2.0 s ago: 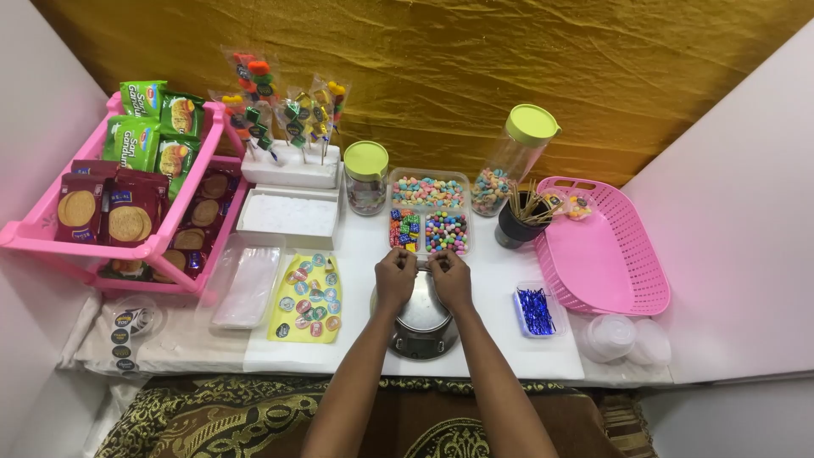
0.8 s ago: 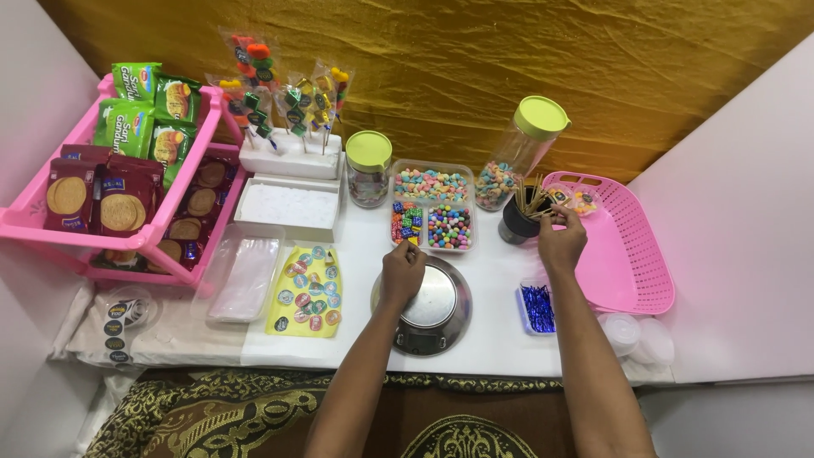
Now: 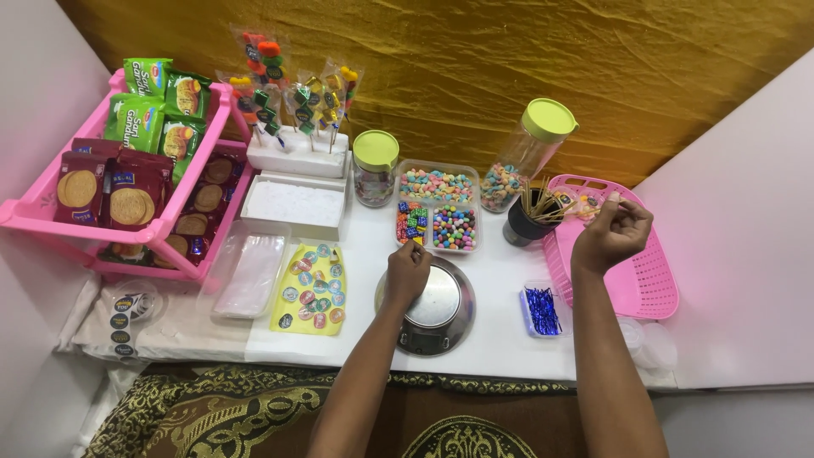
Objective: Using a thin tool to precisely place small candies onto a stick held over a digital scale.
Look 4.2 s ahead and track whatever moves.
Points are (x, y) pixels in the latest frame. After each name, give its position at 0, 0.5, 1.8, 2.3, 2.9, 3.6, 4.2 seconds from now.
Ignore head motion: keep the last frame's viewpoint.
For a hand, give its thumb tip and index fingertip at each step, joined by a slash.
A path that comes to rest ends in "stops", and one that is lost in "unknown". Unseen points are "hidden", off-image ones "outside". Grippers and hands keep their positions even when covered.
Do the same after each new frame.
wooden skewer: (588, 210) (464, 270) (432, 293) (434, 298) (432, 303) (431, 299) (433, 296)
left hand: (424, 256)/(425, 255) (420, 248)/(428, 258) (437, 265)/(430, 274) (417, 247)/(416, 240) (407, 234)/(407, 232) (433, 244)/(430, 232) (429, 243)/(420, 237)
right hand: (614, 197)/(621, 204) (459, 266)/(465, 268) (433, 252)/(430, 252) (433, 261)/(436, 268) stops

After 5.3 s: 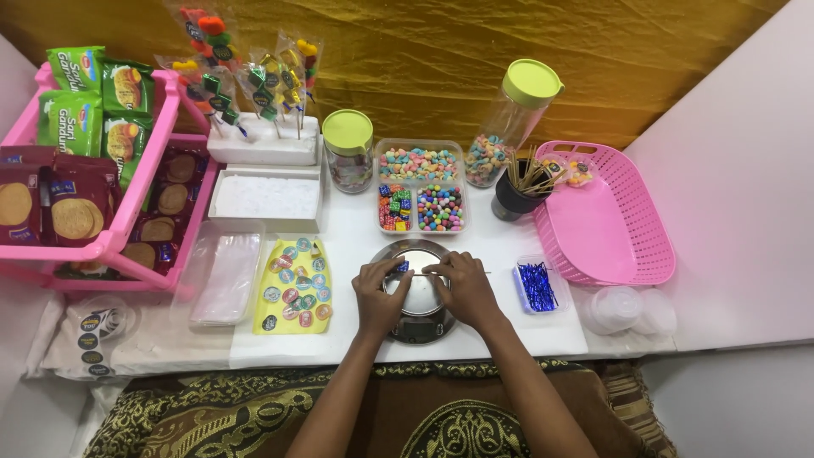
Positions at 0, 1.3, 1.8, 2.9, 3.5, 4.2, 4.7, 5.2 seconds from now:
left hand: (413, 272)/(404, 259) (404, 282)/(406, 263) (412, 282)/(409, 266) (414, 281)/(389, 272) (397, 287)/(398, 269) (401, 283)/(401, 271) stops

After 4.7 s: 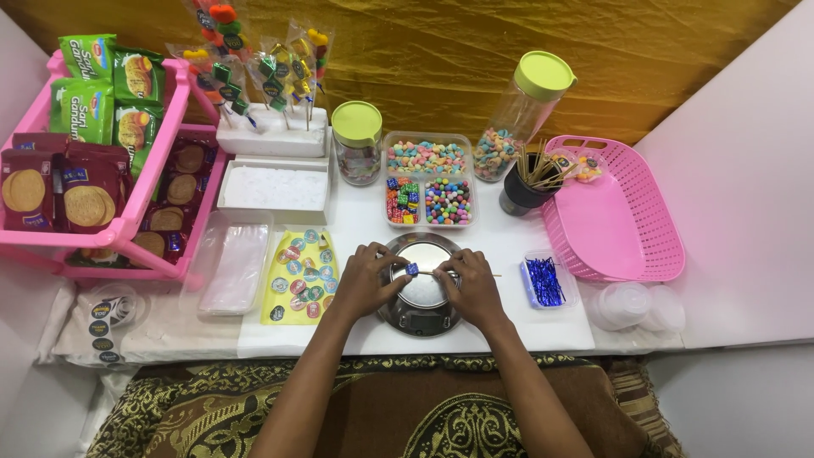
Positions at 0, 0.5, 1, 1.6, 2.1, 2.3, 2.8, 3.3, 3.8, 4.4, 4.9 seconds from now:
wooden skewer: (454, 275) (453, 274) (450, 274) (443, 270) (442, 268) (437, 269) stops

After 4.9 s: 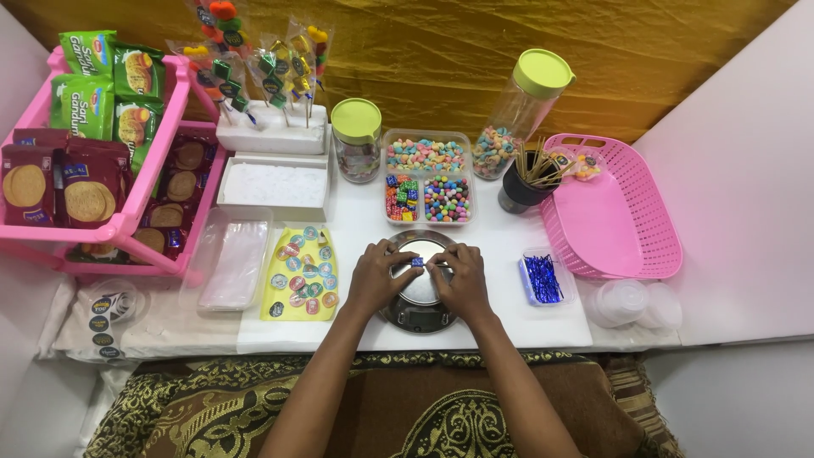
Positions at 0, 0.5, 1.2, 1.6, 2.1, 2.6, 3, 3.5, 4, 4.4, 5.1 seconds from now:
wooden skewer: (434, 265) (434, 264) (434, 265) (435, 264) (435, 265) (437, 266) (439, 270) (426, 284) (422, 280) (421, 286) (387, 268)
left hand: (420, 270)/(416, 258) (421, 270)/(415, 254) (421, 271)/(415, 258) (421, 271)/(415, 257) (416, 272)/(398, 245) (406, 268)/(402, 254) (400, 261)/(400, 253) (403, 262)/(399, 248) (390, 263)/(390, 249) (392, 263)/(392, 253) (408, 270)/(400, 256)
right hand: (429, 264)/(433, 266) (429, 265)/(433, 264) (430, 264)/(432, 266) (429, 264)/(432, 266) (428, 265)/(432, 265) (430, 267)/(431, 265) (434, 269)/(440, 267) (425, 283)/(429, 282) (407, 277)/(417, 265) (412, 261)/(415, 257) (411, 249)/(415, 258)

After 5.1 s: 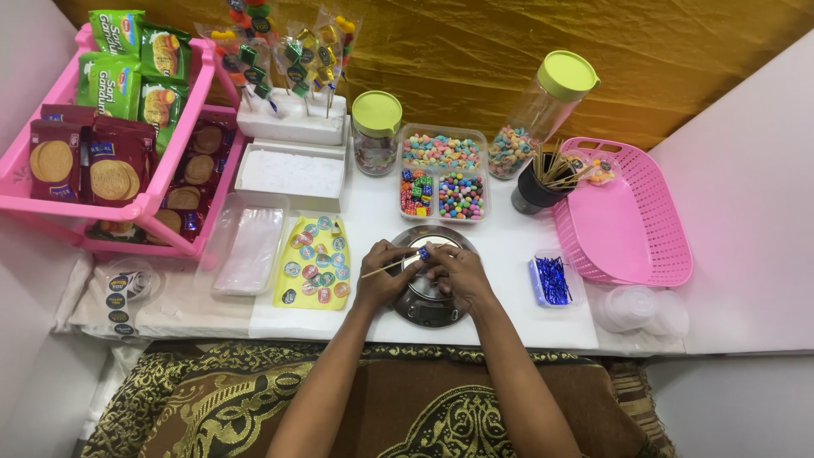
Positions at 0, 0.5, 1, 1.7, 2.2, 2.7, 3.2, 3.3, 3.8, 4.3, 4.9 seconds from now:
wooden skewer: (402, 261) (401, 262) (402, 263) (421, 259) (415, 259) (416, 262) stops
right hand: (426, 243)/(429, 253) (424, 256)/(425, 253) (441, 248)/(438, 248) (459, 244)/(456, 242) (448, 255)/(453, 258) (450, 260)/(453, 260) (447, 265)/(452, 263) (448, 264)/(451, 264) (451, 254)/(456, 252) (438, 221)/(441, 212) (427, 211)/(426, 207)

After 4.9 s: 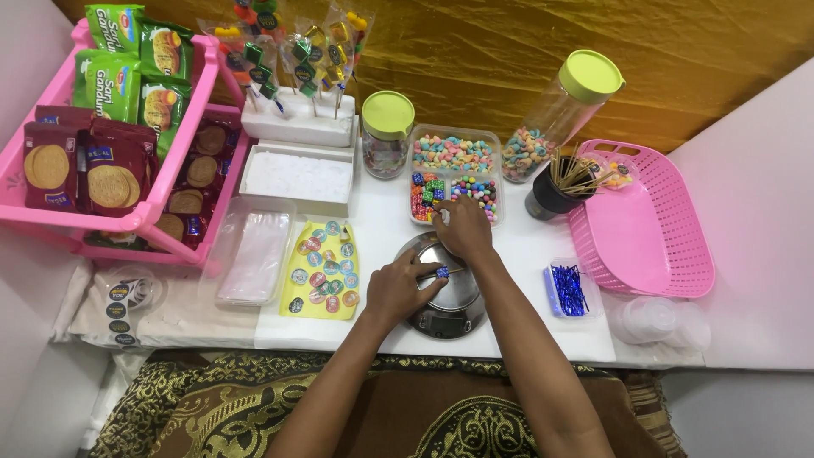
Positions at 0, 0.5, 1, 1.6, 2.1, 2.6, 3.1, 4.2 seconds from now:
yellow cube candy: (431, 218) (435, 210) (438, 203) (466, 233) (469, 241) (469, 245) (466, 247) (454, 251)
right hand: (438, 216)/(437, 212) (433, 217)/(435, 214) (438, 204)/(445, 203) (466, 235)/(467, 229) (473, 239)/(469, 231) (472, 242)/(470, 234) (467, 243)/(466, 236) (453, 252)/(450, 236)

